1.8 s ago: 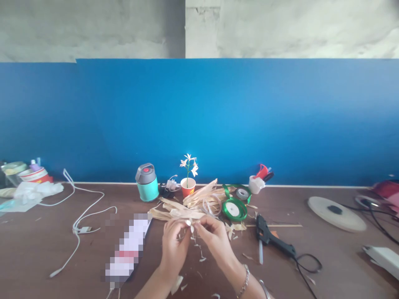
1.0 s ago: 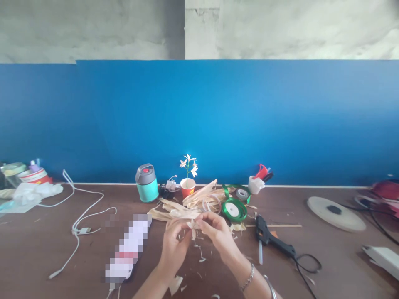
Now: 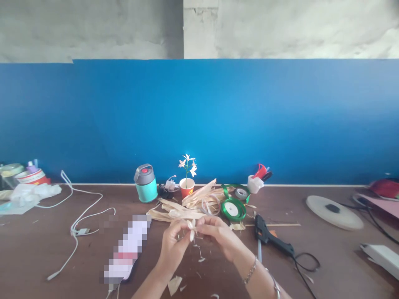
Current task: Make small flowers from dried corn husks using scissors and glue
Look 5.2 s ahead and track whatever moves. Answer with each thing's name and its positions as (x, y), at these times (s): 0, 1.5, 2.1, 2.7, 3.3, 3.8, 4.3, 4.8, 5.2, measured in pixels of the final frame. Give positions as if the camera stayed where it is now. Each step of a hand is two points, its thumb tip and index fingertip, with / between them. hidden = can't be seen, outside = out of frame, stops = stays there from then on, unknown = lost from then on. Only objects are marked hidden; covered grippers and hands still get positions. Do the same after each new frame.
small corn husk flower: (192, 229) (187, 225) (196, 232) (200, 243) (194, 228) (194, 222) stops
left hand: (193, 230)/(193, 235) (190, 226)/(190, 229) (198, 235)/(198, 238) (204, 245)/(200, 249) (199, 231)/(198, 234) (197, 226)/(199, 233) (189, 228)/(191, 229) stops

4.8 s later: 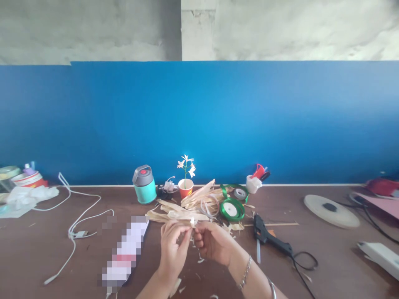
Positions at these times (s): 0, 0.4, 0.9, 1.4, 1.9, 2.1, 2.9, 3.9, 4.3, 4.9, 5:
small corn husk flower: (193, 223) (194, 221) (194, 222) (192, 221) (192, 222) (193, 222) (192, 222) (192, 222) (190, 221) (185, 217) (184, 217)
black hot glue gun: (266, 234) (266, 234) (264, 233) (220, 234) (209, 238) (210, 238) (210, 237) (209, 238) (210, 241) (263, 231) (261, 232)
left hand: (188, 230)/(191, 233) (187, 229)/(190, 230) (188, 228)/(190, 230) (188, 228)/(190, 231) (188, 229)/(190, 233) (188, 229)/(190, 234) (188, 229)/(190, 234) (187, 229)/(190, 234) (187, 226)/(189, 230) (184, 223)/(184, 225) (183, 223)/(184, 225)
right hand: (197, 228)/(198, 232) (199, 226)/(198, 234) (277, 242)/(266, 228) (217, 235)/(216, 234) (211, 243)/(212, 244) (212, 243)/(212, 245) (213, 243)/(214, 246) (214, 244)/(214, 246) (218, 248)/(213, 245) (277, 239)/(264, 229) (272, 236)/(263, 227)

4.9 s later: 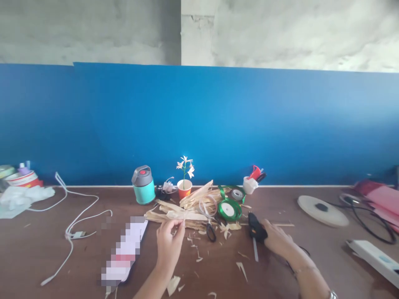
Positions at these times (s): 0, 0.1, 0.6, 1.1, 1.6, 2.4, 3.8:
single corn husk petal: (202, 233) (202, 233) (199, 227) (195, 221) (192, 218) hidden hidden
left hand: (182, 222)/(183, 225) (182, 222)/(183, 225) (180, 222)/(182, 225) (183, 224)/(184, 226) (186, 227)/(188, 228) (187, 228)/(189, 232) (183, 222)/(184, 223)
right hand: (272, 238)/(260, 229) (267, 235)/(258, 227) (208, 233)/(197, 230) (201, 224)/(192, 221) (200, 221)/(191, 224) (199, 223)/(194, 226) (190, 223)/(192, 216)

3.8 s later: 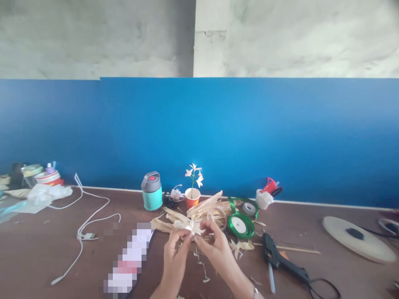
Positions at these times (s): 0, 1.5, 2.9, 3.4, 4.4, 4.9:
right hand: (197, 237)/(199, 228) (203, 235)/(200, 238) (201, 238)/(200, 241) (199, 239)/(199, 233) (196, 243)/(198, 235) (199, 232)/(201, 244)

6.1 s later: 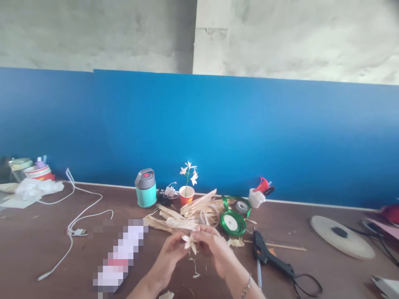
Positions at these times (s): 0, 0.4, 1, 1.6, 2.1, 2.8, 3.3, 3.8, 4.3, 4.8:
small corn husk flower: (190, 242) (186, 232) (191, 227) (187, 230) stops
left hand: (192, 243)/(192, 242) (189, 235)/(193, 234) (188, 234)/(188, 227) (184, 237)/(185, 237) (183, 236)/(184, 238) (184, 236)/(186, 236) stops
right hand: (191, 233)/(195, 240) (193, 227)/(194, 238) (198, 229)/(200, 235) (193, 235)/(195, 237) (193, 232)/(193, 237) (195, 238)/(190, 236) (196, 235)/(192, 236) stops

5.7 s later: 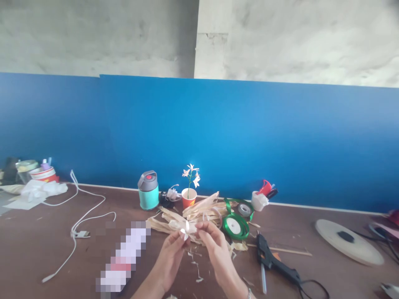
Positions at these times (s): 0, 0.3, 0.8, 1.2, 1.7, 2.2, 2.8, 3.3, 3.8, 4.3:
small corn husk flower: (186, 231) (186, 235) (186, 236) (191, 248) (189, 241) (190, 240) (190, 241) (187, 238) (190, 247) (189, 249)
left hand: (187, 235)/(188, 236) (186, 238)/(186, 243) (185, 238)/(184, 251) (191, 250)/(192, 254) (188, 242)/(190, 251) (192, 241)/(196, 251) (189, 241)/(190, 250) (186, 237)/(193, 247) (187, 242)/(191, 248) (187, 245)/(193, 247)
right hand: (199, 230)/(197, 231) (198, 234)/(196, 230) (199, 229)/(200, 240) (191, 243)/(197, 249) (196, 231)/(195, 247) (194, 247)/(196, 254) (193, 244)/(197, 252) (190, 244)/(195, 252) (192, 239)/(196, 246) (195, 232)/(198, 245)

